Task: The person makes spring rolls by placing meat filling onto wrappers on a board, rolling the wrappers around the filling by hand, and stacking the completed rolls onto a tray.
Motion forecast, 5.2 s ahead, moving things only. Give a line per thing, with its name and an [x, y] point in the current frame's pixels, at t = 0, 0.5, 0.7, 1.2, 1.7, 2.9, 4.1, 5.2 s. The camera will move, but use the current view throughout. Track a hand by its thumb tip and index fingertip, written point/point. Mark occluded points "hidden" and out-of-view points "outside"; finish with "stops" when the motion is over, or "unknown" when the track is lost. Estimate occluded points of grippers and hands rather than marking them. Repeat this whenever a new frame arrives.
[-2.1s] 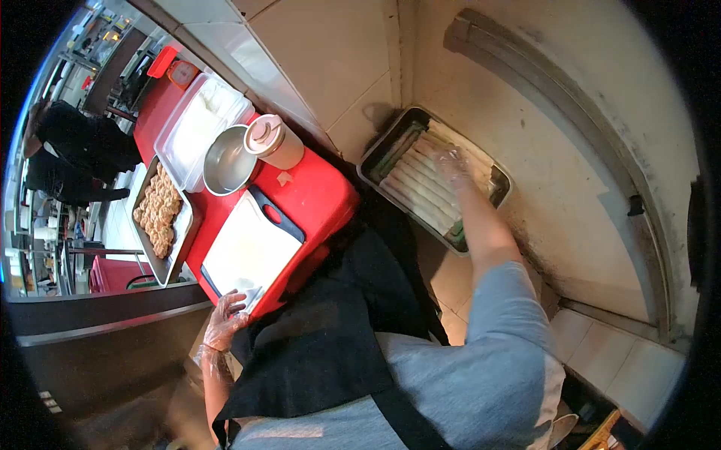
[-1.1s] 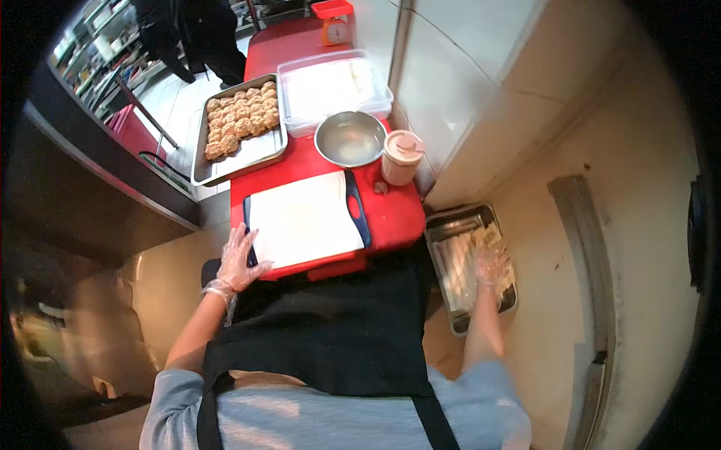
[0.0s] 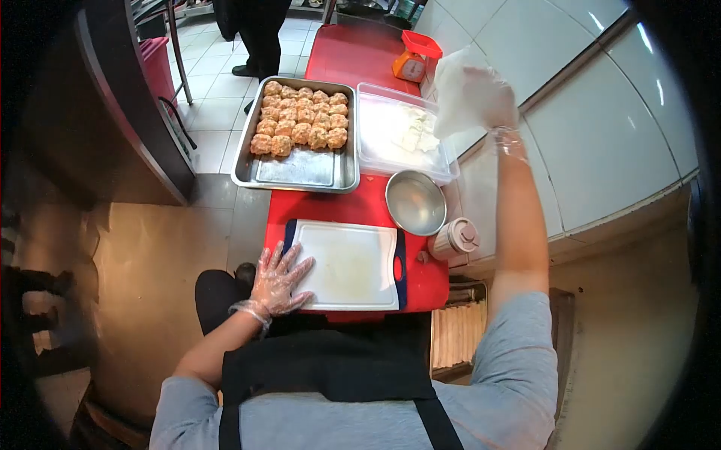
thin white spring roll wrapper: [458, 92] [390, 258] [352, 259] [334, 265] [341, 263] [347, 260] stops
portion of meat filling: [282, 145] [282, 145] [282, 145] [282, 145] [282, 145] [280, 141] [338, 210] [347, 272]
left hand: [309, 295]/[309, 260] [325, 264]/[288, 196] [314, 256]/[295, 198] [288, 255]/[294, 239] [296, 261]/[303, 239] [297, 154]/[283, 135] [353, 231]/[359, 209] [355, 291]/[354, 265]
right hand: [466, 90]/[461, 74] [428, 254]/[396, 206] [407, 249]/[385, 214] [375, 258]/[384, 247] [381, 245]/[390, 244] [375, 259]/[399, 230] [392, 254]/[407, 235] [362, 292]/[364, 271]

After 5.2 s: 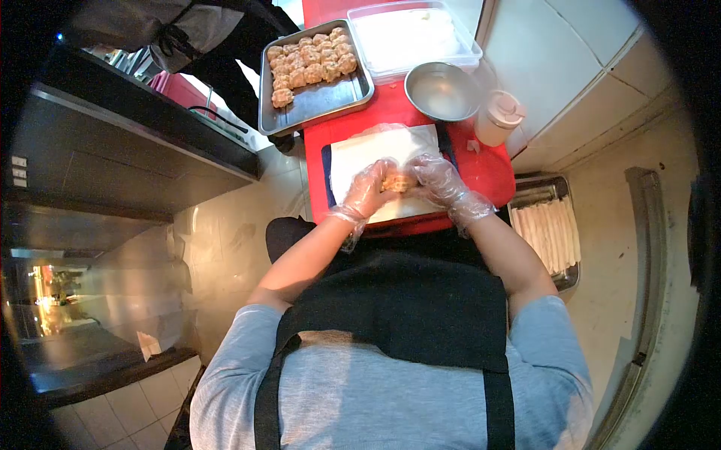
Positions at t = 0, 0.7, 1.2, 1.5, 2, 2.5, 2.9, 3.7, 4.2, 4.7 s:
portion of meat filling: [395, 181] [418, 180] [426, 176] [432, 177] [430, 177] [412, 181] [394, 186] [369, 189] stops
left hand: [400, 196]/[391, 168] [409, 193]/[406, 178] [421, 188]/[417, 173] [434, 182]/[426, 162] [427, 185]/[423, 173] [401, 191]/[404, 187] [378, 199]/[379, 187] [362, 201]/[355, 184] [351, 200]/[351, 192] [348, 199]/[347, 187]
right hand: [407, 193]/[403, 171] [423, 179]/[422, 169] [436, 180]/[438, 168] [439, 180]/[441, 171] [442, 181]/[442, 172] [421, 185]/[423, 177] [413, 185]/[410, 163] [370, 190]/[369, 183] [363, 195]/[366, 188] [372, 195]/[372, 186]

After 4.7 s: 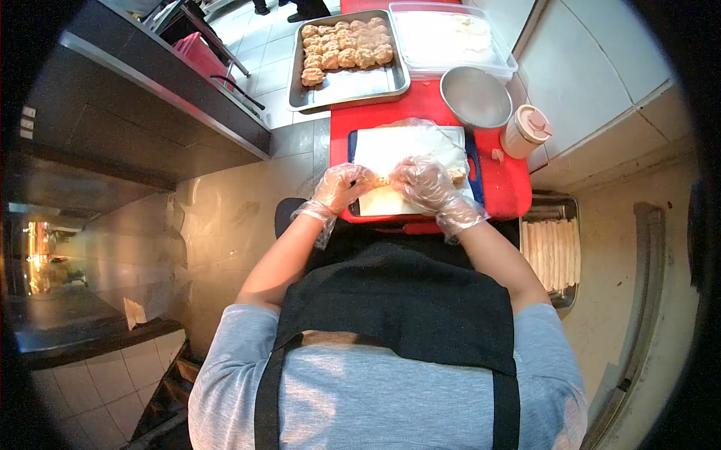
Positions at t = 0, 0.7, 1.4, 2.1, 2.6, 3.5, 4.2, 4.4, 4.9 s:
portion of meat filling: [389, 180] [418, 177] [426, 179] [430, 177] [417, 181] [411, 181] [410, 181] [416, 183] [416, 183]
left hand: [371, 187]/[372, 175] [417, 185]/[411, 168] [442, 182]/[442, 157] [434, 182]/[432, 156] [416, 191]/[415, 165] [394, 184]/[395, 174] [373, 190]/[371, 161] [376, 202]/[373, 171] [409, 217]/[410, 194]
right hand: [396, 187]/[398, 178] [429, 187]/[432, 176] [456, 184]/[453, 172] [474, 175]/[474, 172] [434, 180]/[436, 172] [430, 183]/[431, 169] [456, 206]/[459, 182] [455, 222]/[462, 207] [435, 221]/[436, 191]

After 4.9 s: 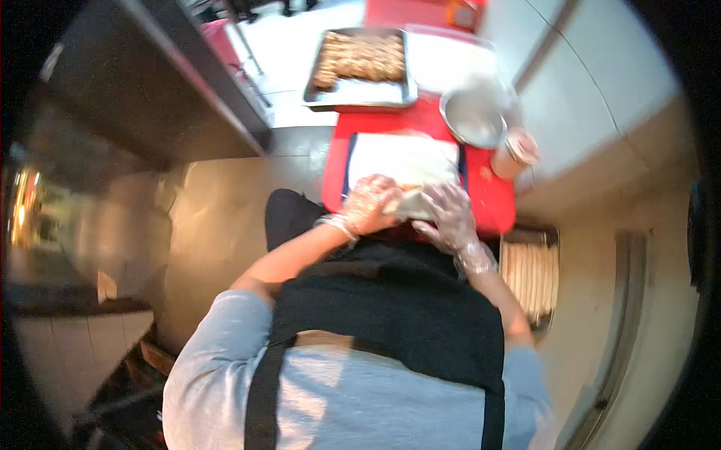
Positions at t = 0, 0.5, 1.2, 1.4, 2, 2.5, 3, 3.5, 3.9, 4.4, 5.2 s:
left hand: [397, 217]/[401, 196] [390, 192]/[388, 187] [366, 166]/[363, 162] [378, 165]/[381, 159] [381, 155]/[376, 150] [381, 157]/[378, 150] [388, 156]/[400, 154] [389, 159]/[402, 155] [389, 160]/[402, 155] [389, 161]/[402, 154] [411, 208]/[403, 197]
right hand: [421, 224]/[426, 196] [426, 184]/[427, 177] [436, 172]/[439, 165] [414, 182]/[415, 176] [384, 201]/[383, 187] [359, 201]/[359, 189] [404, 202]/[408, 190] [387, 204]/[387, 189] [423, 202]/[420, 187] [437, 202]/[434, 174] [418, 203]/[420, 192]

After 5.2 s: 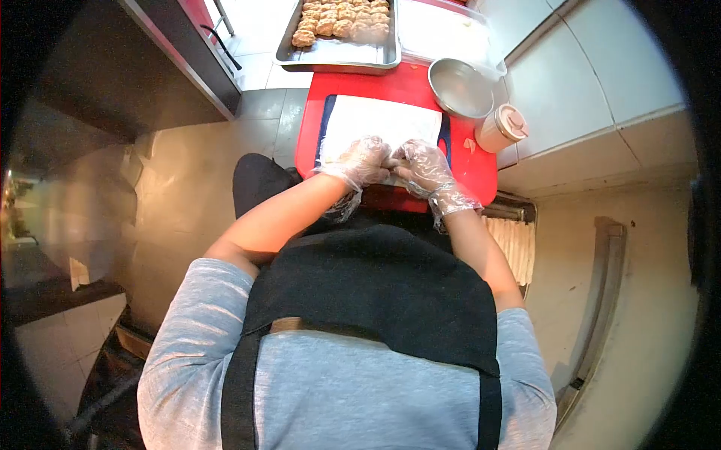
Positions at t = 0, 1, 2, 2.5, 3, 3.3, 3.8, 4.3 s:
left hand: [392, 175]/[382, 163] [354, 165]/[348, 157] [379, 139]/[376, 134] [356, 145]/[366, 130] [382, 190]/[394, 155] [381, 190]/[390, 155] [381, 190]/[388, 155] [380, 189]/[384, 155]
right hand: [398, 170]/[401, 158] [420, 168]/[418, 164] [401, 147]/[399, 141] [412, 147]/[410, 140] [434, 141]/[436, 125] [427, 128]/[428, 116] [447, 74]/[452, 64] [364, 133]/[357, 121]

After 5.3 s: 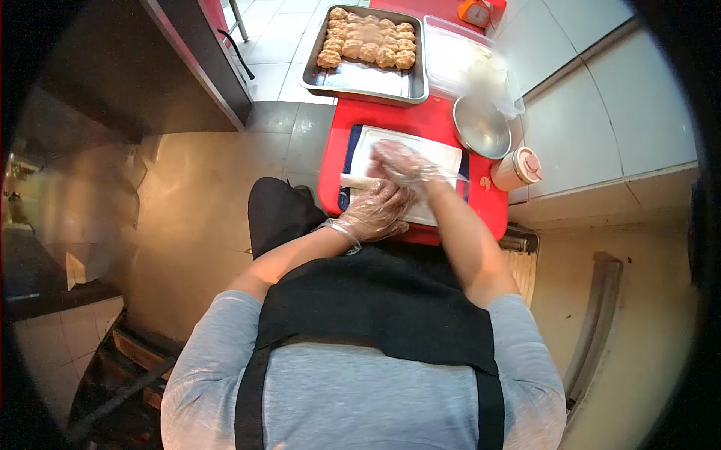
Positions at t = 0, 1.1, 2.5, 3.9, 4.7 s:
thin white spring roll wrapper: [394, 184] [406, 185] [408, 190] [412, 156] [455, 196]
left hand: [402, 229]/[408, 197] [405, 229]/[415, 195] [401, 218]/[412, 195] [394, 141]/[390, 130] [489, 152]/[469, 164]
right hand: [375, 154]/[373, 158] [434, 153]/[431, 150] [442, 174]/[441, 175] [435, 163]/[437, 154] [441, 232]/[415, 214]

